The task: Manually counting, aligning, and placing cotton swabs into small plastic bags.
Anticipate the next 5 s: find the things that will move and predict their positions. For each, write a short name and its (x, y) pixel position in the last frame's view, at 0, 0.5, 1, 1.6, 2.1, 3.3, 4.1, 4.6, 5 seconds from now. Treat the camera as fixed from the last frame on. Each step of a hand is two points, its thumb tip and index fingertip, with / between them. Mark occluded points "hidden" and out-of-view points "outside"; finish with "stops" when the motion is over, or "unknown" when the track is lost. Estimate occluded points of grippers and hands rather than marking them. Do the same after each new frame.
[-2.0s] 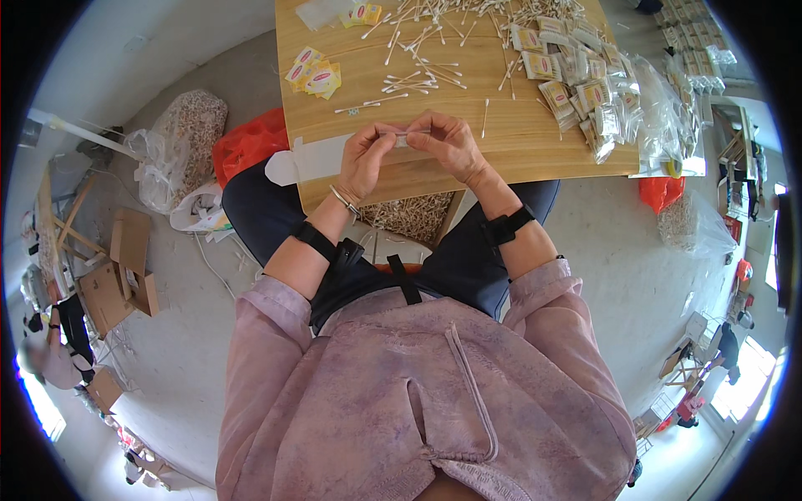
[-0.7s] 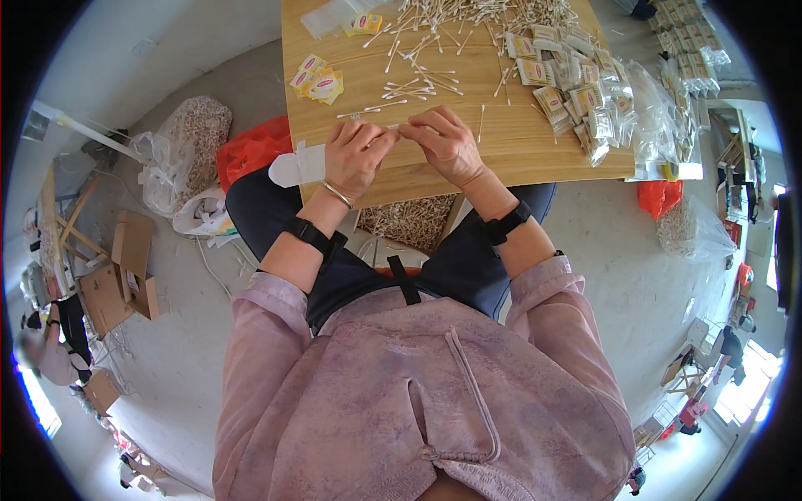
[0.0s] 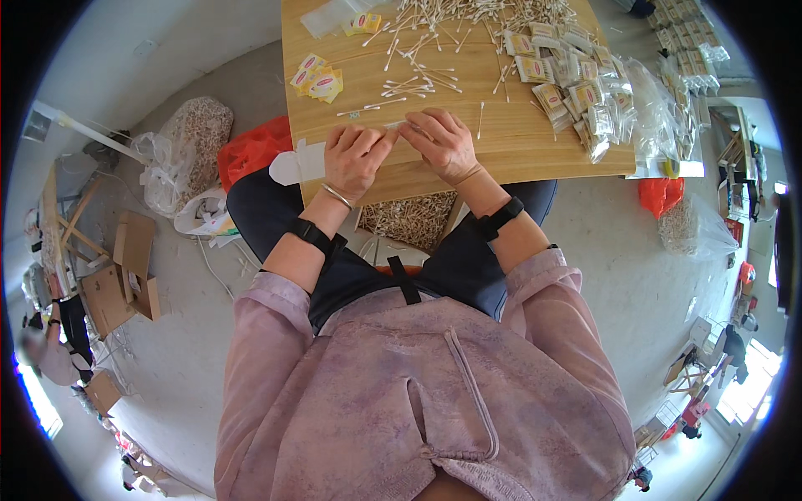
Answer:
left hand: (382, 148)/(396, 133) (381, 147)/(395, 137) (382, 144)/(396, 134) (383, 142)/(396, 135) (384, 145)/(398, 131) (384, 127)/(393, 133) (388, 125)/(391, 129) (390, 131)/(394, 124) (394, 132)/(394, 121)
right hand: (416, 143)/(403, 129) (419, 141)/(409, 129) (420, 140)/(408, 128) (420, 137)/(411, 125) (421, 140)/(409, 129) (402, 126)/(402, 126) (410, 121)/(405, 123) (401, 132)/(401, 125) (404, 127)/(404, 121)

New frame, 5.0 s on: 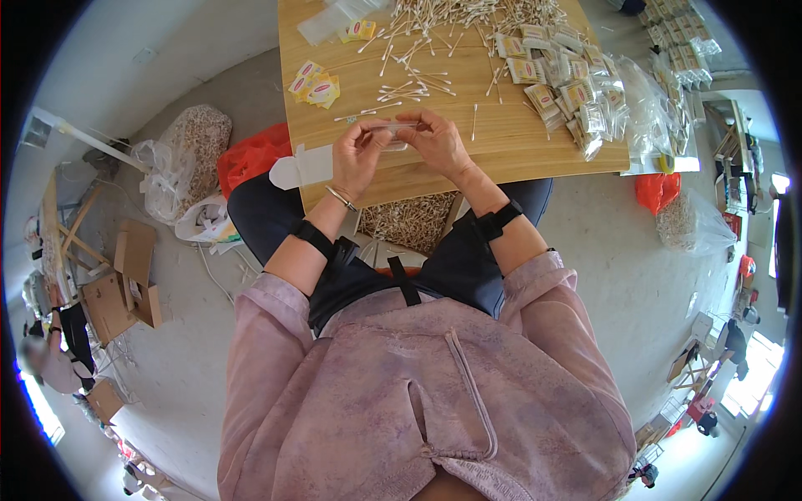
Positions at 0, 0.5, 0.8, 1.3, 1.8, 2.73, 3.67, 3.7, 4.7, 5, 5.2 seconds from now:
small clear bag filled with cotton swabs: (393, 137) (388, 141) (393, 146) (395, 148) (393, 147) (393, 161) (396, 164) (397, 164) (382, 115) (384, 122) (390, 124)
left hand: (389, 135)/(389, 124) (393, 142)/(390, 139) (391, 140)/(391, 140) (386, 144)/(384, 147) (376, 134)/(380, 139) (413, 183)/(414, 161) (419, 186)/(421, 161) (418, 187)/(421, 162) (429, 143)/(359, 83) (412, 115)/(378, 75) (414, 111)/(380, 75)
right hand: (398, 130)/(398, 124) (398, 141)/(398, 134) (398, 145)/(401, 139) (403, 145)/(399, 145) (399, 140)/(398, 141) (395, 141)/(388, 145) (389, 133)/(375, 143) (390, 132)/(376, 141) (406, 102)/(379, 100) (399, 116)/(371, 109) (399, 121)/(366, 114)

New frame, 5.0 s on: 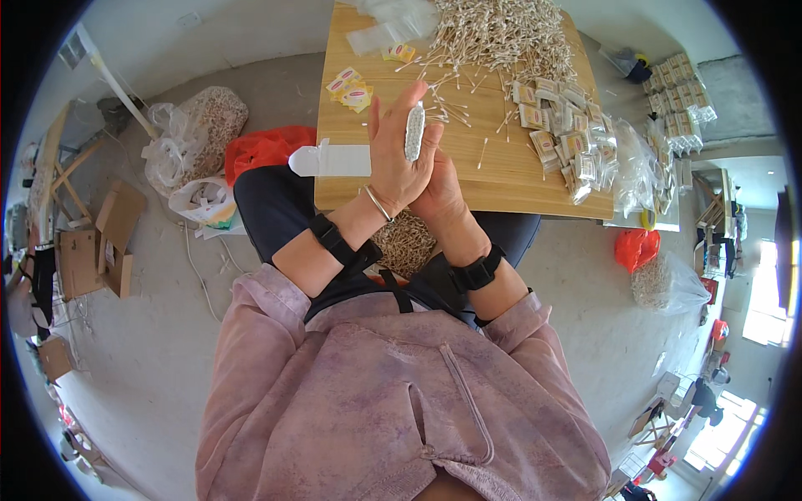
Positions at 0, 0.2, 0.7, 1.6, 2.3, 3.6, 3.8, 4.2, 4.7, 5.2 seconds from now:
small clear bag filled with cotton swabs: (414, 132) (419, 134) (414, 129) (422, 116) (401, 152) (401, 155) (400, 161) (400, 161) (401, 158) (400, 154)
left hand: (443, 127)/(421, 88) (445, 125)/(424, 88) (437, 123)/(424, 89) (399, 109)/(401, 101) (394, 157)/(394, 146) (402, 153)/(398, 152) (398, 155)/(396, 157) (390, 158)/(392, 159) (400, 156)/(401, 149) (392, 160)/(397, 154)
right hand: (424, 131)/(401, 120) (424, 135)/(397, 123) (422, 130)/(404, 124) (453, 115)/(448, 119) (411, 157)/(410, 140) (407, 151)/(406, 148) (405, 156)/(405, 156) (406, 156)/(403, 158) (407, 155)/(408, 157) (414, 162)/(410, 153)

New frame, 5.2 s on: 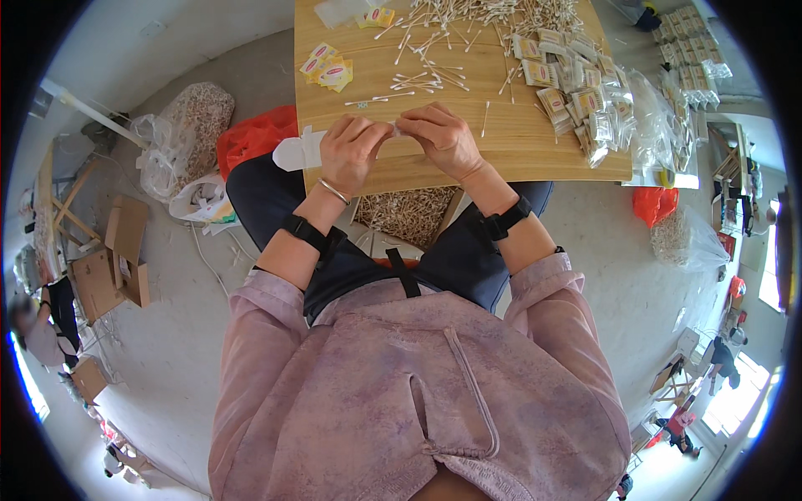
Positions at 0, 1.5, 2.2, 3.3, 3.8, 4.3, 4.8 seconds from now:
small clear bag filled with cotton swabs: (392, 129) (391, 122) (391, 123) (392, 119) (393, 122) (406, 132) (404, 157)
left hand: (384, 137)/(389, 130) (380, 141)/(390, 126) (381, 136)/(393, 122) (380, 112)/(385, 109) (384, 115)/(385, 109) (398, 138)/(381, 98) (424, 191)/(426, 161)
right hand: (409, 136)/(403, 127) (415, 140)/(405, 120) (412, 135)/(402, 121) (400, 115)/(397, 113) (394, 114)/(395, 109) (416, 106)/(412, 113) (397, 128)/(377, 137)

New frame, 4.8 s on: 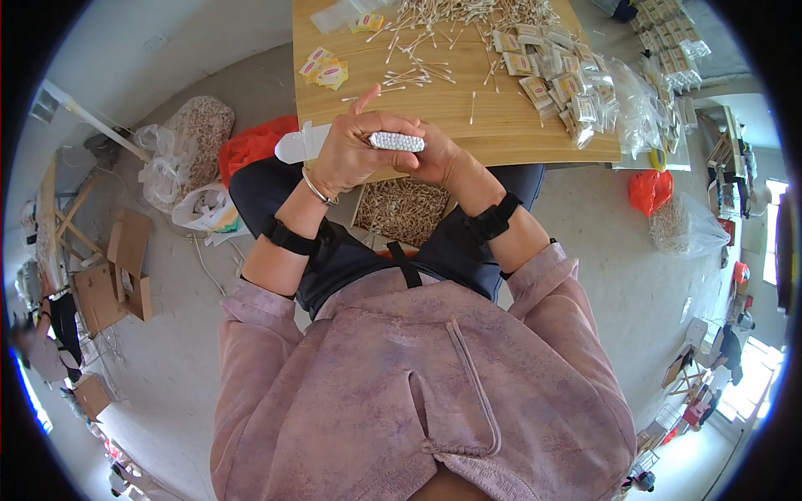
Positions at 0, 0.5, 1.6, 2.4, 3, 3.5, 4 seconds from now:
small clear bag filled with cotton swabs: (396, 142) (391, 143) (394, 145) (400, 111) (390, 103) (386, 102) (373, 98)
left hand: (416, 170)/(416, 141) (410, 172)/(408, 144) (421, 165)/(421, 140) (417, 145)/(369, 77) (418, 93)/(379, 56) (407, 85)/(387, 58) (400, 88)/(380, 69)
right hand: (389, 118)/(370, 126) (382, 115)/(360, 124) (389, 109)/(363, 117) (403, 102)/(394, 110) (401, 96)/(374, 95) (403, 95)/(387, 94) (404, 99)/(399, 105)

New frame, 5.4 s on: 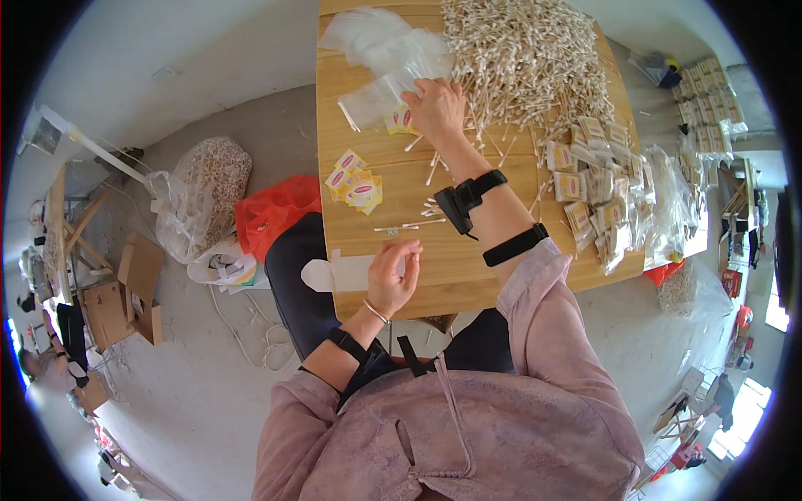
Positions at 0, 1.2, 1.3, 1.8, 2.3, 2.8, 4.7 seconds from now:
empty clear plastic bag: (373, 101) (365, 211) (361, 227) (334, 253) (300, 243) (290, 256) (298, 265)
left hand: (415, 254)/(417, 247) (381, 217)/(369, 202) (370, 222)/(365, 212) (341, 244)/(346, 240) (310, 251)/(294, 251) (306, 252)/(286, 253) (311, 264)/(329, 263)
right hand: (405, 97)/(415, 88) (381, 219)/(392, 215) (375, 229)/(388, 227) (349, 232)/(355, 229) (330, 238)/(334, 233) (314, 242)/(318, 240) (314, 241)/(324, 235)

